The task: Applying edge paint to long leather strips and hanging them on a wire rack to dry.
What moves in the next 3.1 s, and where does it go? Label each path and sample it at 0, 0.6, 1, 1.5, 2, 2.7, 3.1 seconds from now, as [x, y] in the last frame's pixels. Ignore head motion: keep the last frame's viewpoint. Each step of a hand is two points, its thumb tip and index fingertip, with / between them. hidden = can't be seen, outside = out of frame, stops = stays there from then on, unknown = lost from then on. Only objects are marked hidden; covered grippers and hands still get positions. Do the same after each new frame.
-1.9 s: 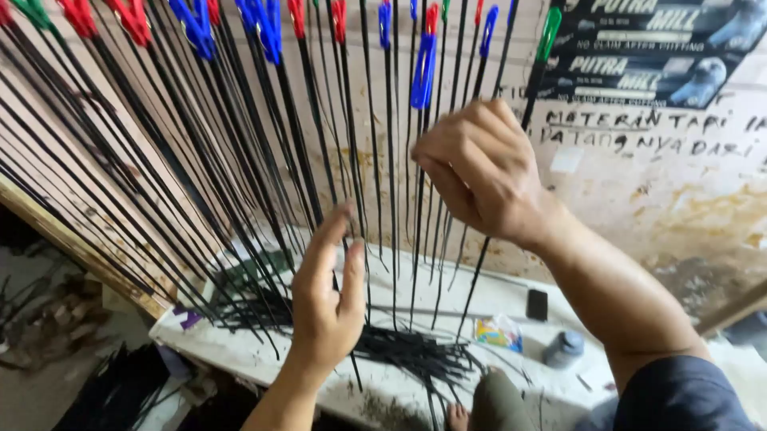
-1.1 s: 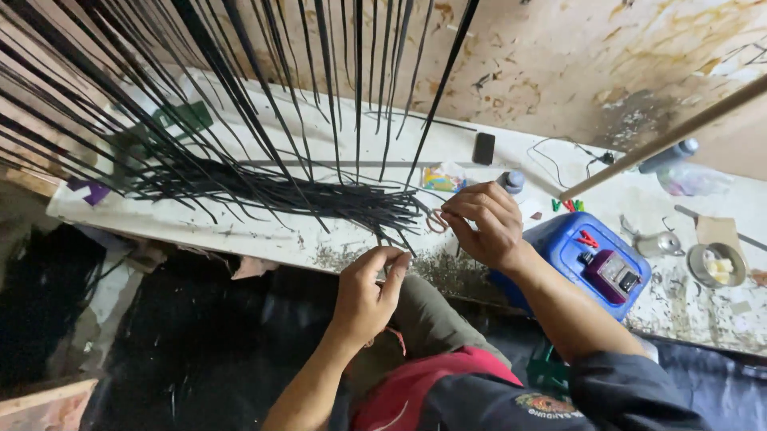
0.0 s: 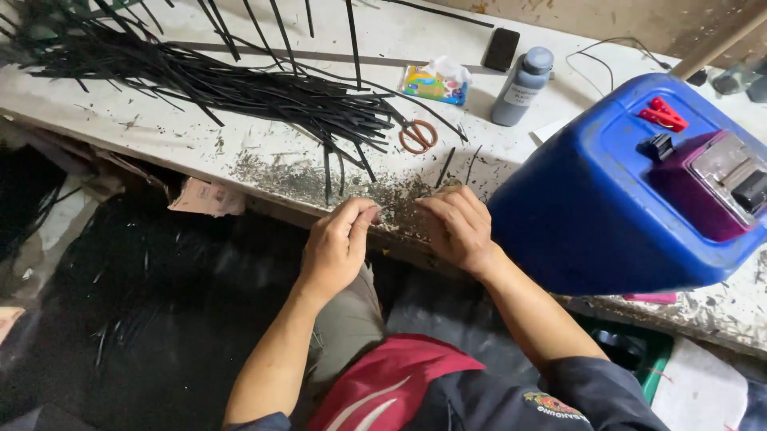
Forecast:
long black leather strip: hidden hidden [352, 154] [370, 141] [517, 134] [634, 152] [671, 145]
left hand: [371, 208]/[378, 211] [390, 171]/[387, 181] [344, 139]/[350, 131] [402, 128]/[402, 124] [531, 138]/[536, 137] [635, 152]/[644, 145] [669, 142]/[681, 137]
right hand: [422, 207]/[417, 202] [420, 181]/[426, 188] [419, 134]/[414, 130] [455, 123]/[454, 115] [537, 141]/[536, 137] [706, 203]/[708, 198] [728, 200]/[741, 188]

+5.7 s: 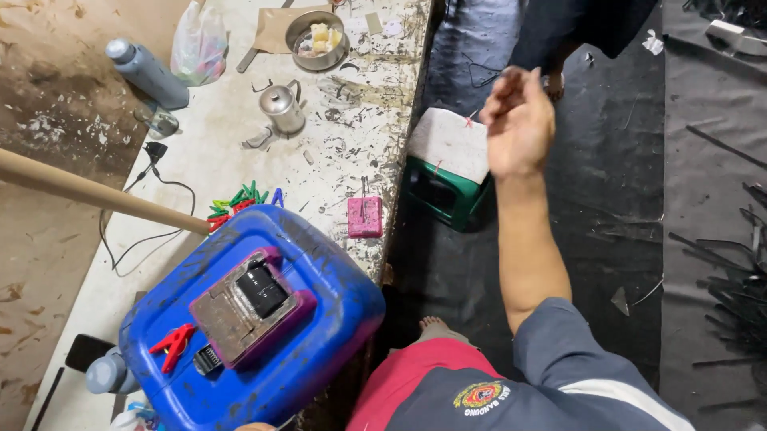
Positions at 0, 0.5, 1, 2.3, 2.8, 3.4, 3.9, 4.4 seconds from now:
short black leather strip: hidden [538, 61] [505, 93] [459, 116] [467, 110] hidden hidden hidden
right hand: [535, 72]/[506, 74] [532, 59]/[514, 57] [497, 121]/[490, 120] [446, 138]/[434, 140] [454, 133]/[444, 137] [422, 203]/[426, 216] outside/[254, 420] outside

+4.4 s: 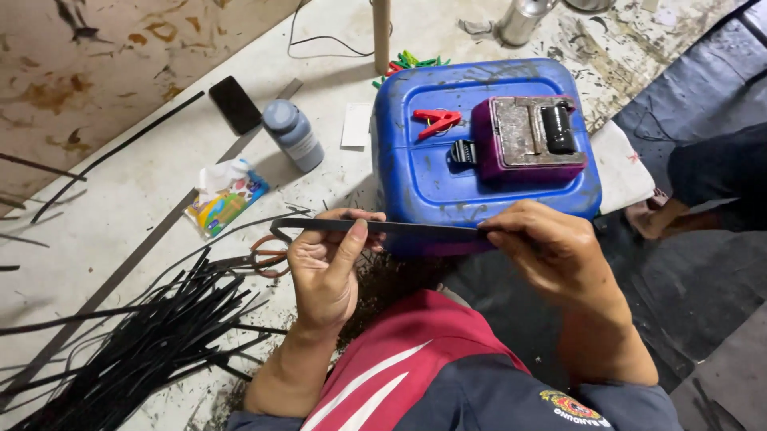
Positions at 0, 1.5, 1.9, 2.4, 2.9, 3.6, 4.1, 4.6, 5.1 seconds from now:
long black leather strip: [374, 226] [300, 300] [272, 324] [207, 323] [198, 311] [235, 291] [248, 291] stops
orange-handled scissors: [254, 260] [254, 260] [254, 260] [245, 262] [276, 260] [324, 286] [338, 288] stops
left hand: [361, 224]/[364, 216] [317, 307]/[286, 283] [290, 329]/[245, 307] [231, 331]/[184, 306] [221, 320]/[176, 294] [266, 309]/[214, 274] [279, 307]/[226, 274] [281, 307]/[227, 272] [284, 305]/[229, 268]
right hand: [491, 231]/[482, 230] [372, 301]/[363, 296] [336, 280]/[331, 280] [270, 275]/[250, 254] [297, 269]/[282, 251] [342, 311]/[324, 275] [354, 302]/[330, 276] stops

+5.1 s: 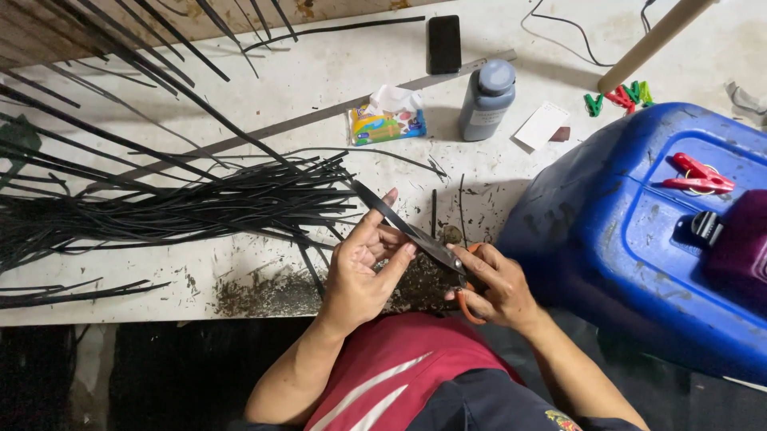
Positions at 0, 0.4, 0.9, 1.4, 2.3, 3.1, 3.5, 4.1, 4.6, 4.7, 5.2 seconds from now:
long black leather strip: [395, 220] [396, 216] [400, 207] [405, 198] [393, 198] [398, 224] [425, 237] [577, 295] [603, 303] [596, 304] [519, 274]
orange-handled scissors: [458, 269] [460, 267] [459, 261] [461, 255] [455, 228] [391, 198] [408, 199] stops
left hand: [411, 250]/[393, 191] [411, 248]/[391, 188] [414, 242]/[400, 181] [415, 233]/[406, 174] [399, 223]/[395, 178] [402, 235]/[396, 213] [429, 245]/[417, 222] [577, 307]/[566, 286] [593, 311]/[607, 291] [582, 306]/[594, 295] [510, 283]/[513, 267]
right hand: [453, 288]/[449, 250] [455, 283]/[453, 246] [450, 280]/[452, 242] [448, 272]/[453, 232] [443, 246]/[451, 217] [390, 206]/[390, 191] [439, 314]/[455, 316] [642, 362]/[656, 345] [631, 323]/[630, 313] [621, 323]/[621, 310] [469, 300]/[471, 290]

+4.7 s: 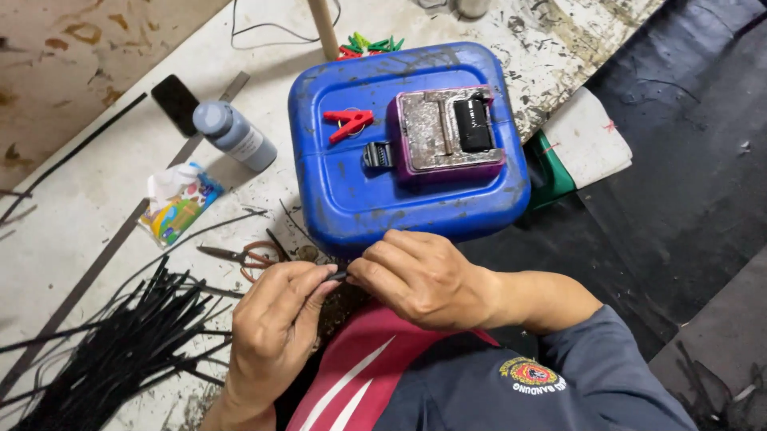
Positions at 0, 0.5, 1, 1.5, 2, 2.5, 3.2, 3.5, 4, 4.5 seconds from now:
long black leather strip: [333, 277] [258, 303] [269, 321] [390, 259] [426, 220] [413, 191] [420, 144] [421, 142] stops
thin metal rod: hidden hidden hidden hidden [503, 124] [483, 136] [502, 90] [495, 94] [498, 103] [501, 104]
left hand: [329, 284]/[331, 268] [252, 318]/[251, 301] [269, 345]/[256, 330] [382, 273]/[376, 260] [422, 231]/[412, 223] [409, 211]/[400, 199] [412, 162]/[406, 150] stops
right hand: [352, 280]/[355, 265] [327, 309]/[323, 300] [309, 286]/[313, 283] [424, 324]/[414, 316] [526, 117]/[528, 125] [514, 131]/[496, 123] [556, 83]/[531, 80] [544, 89]/[521, 82] [544, 102]/[522, 90] [550, 104]/[533, 98]

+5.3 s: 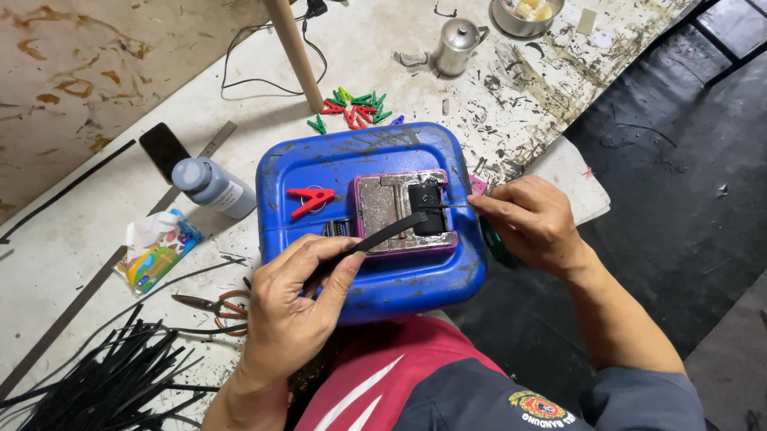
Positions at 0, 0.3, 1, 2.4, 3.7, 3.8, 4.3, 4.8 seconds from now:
long black leather strip: [372, 241] [367, 240] [376, 248] [335, 221] [390, 215] [389, 214] [394, 215] [425, 210]
thin metal rod: [447, 206] [477, 197] [470, 184] hidden hidden hidden hidden hidden
left hand: [357, 259]/[355, 244] [351, 258]/[351, 247] [363, 270]/[358, 258] [306, 240]/[306, 241] [368, 218]/[373, 215] [369, 218]/[369, 217] [375, 218]/[372, 216] [406, 215]/[404, 209]
right hand: [484, 209]/[472, 199] [514, 198]/[501, 191] [477, 176]/[475, 174] [511, 131]/[510, 122] [421, 206]/[431, 202] [421, 205]/[431, 203] [427, 205]/[437, 203] [456, 206]/[465, 205]

